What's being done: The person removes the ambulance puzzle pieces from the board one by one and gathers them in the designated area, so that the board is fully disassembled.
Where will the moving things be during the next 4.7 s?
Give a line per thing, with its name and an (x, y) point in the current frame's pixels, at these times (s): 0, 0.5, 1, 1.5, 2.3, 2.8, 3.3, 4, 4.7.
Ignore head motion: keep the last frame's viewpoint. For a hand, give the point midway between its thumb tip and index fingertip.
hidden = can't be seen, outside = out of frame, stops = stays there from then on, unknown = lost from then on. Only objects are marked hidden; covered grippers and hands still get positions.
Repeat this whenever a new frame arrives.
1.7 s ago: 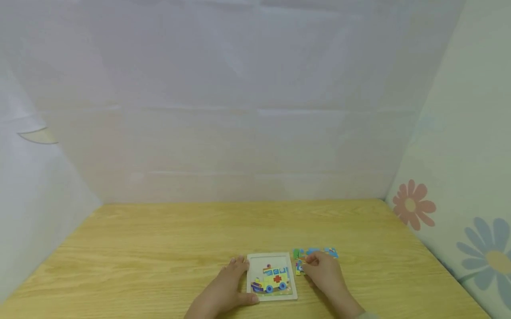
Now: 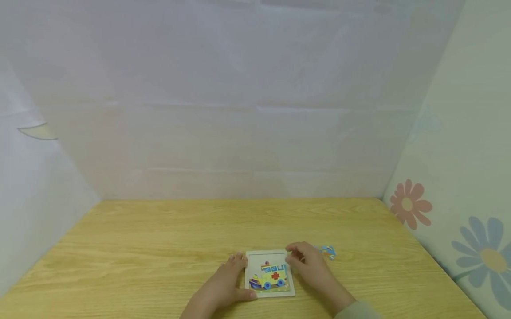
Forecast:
right hand: (280, 254) (260, 266) (259, 272) stops

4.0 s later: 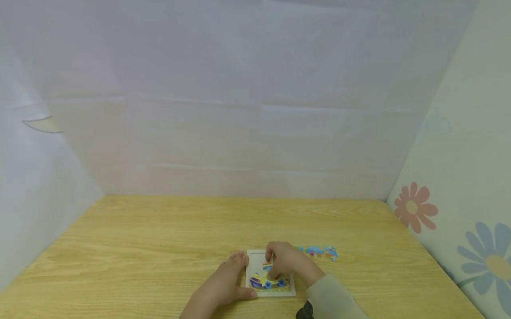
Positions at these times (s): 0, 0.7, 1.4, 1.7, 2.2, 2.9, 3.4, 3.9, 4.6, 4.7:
puzzle piece with red siren and side window: (267, 268) (268, 267) (268, 268) (269, 268) (272, 262) (289, 256) (301, 256) (314, 261) (318, 266) (318, 266)
right hand: (262, 270) (262, 270) (259, 270) (260, 270) (263, 265) (283, 253) (296, 253) (309, 258) (313, 263) (313, 264)

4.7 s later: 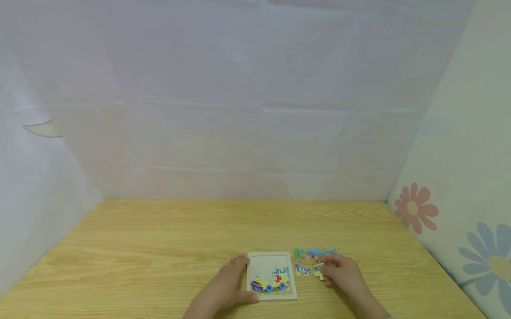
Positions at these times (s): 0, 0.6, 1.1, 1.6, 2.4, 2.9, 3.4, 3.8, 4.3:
right hand: (314, 266) (315, 269) (308, 256) (288, 262) (273, 271) (270, 275) stops

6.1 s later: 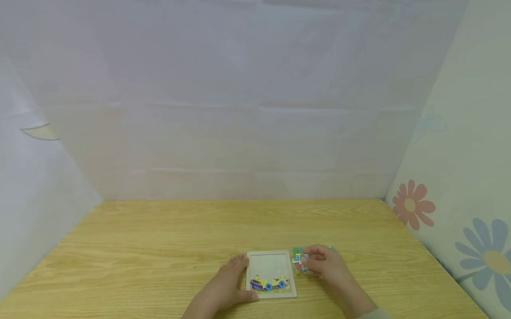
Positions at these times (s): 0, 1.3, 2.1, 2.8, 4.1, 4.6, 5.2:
puzzle piece with rear windows and red cross: (301, 259) (335, 266) stops
right hand: (295, 256) (328, 262) (330, 264) (328, 253) (265, 266) (250, 276) (246, 283)

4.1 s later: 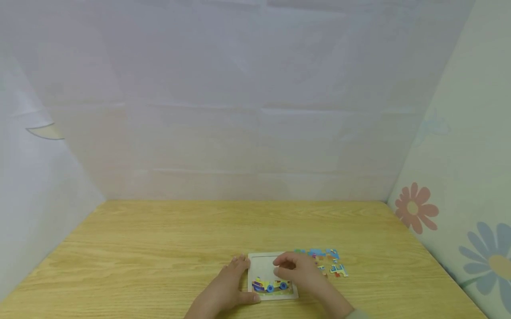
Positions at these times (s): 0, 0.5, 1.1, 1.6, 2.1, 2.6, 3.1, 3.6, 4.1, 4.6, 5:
puzzle piece with purple bumper: (258, 287) (258, 287) (256, 286) (257, 287) (256, 286) (257, 286) (259, 284) (260, 283) (262, 283) (278, 278) (292, 283)
right hand: (267, 268) (252, 278) (247, 284) (250, 288) (249, 288) (249, 289) (251, 286) (252, 285) (256, 277) (271, 270) (285, 273)

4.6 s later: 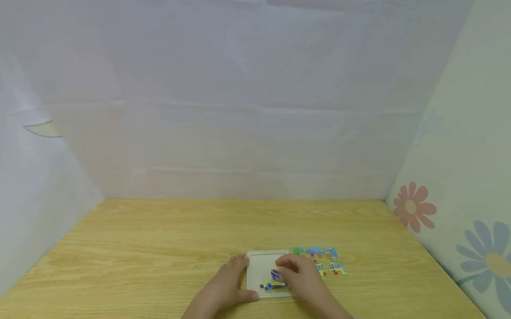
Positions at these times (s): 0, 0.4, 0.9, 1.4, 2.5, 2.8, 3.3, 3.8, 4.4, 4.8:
puzzle piece with purple bumper: (277, 276) (290, 281) (306, 286) (306, 286) (305, 286) (305, 286) hidden hidden hidden hidden
right hand: (270, 268) (284, 272) (299, 279) (300, 282) (299, 275) (292, 269) (277, 271) (267, 279) (262, 284) (262, 288)

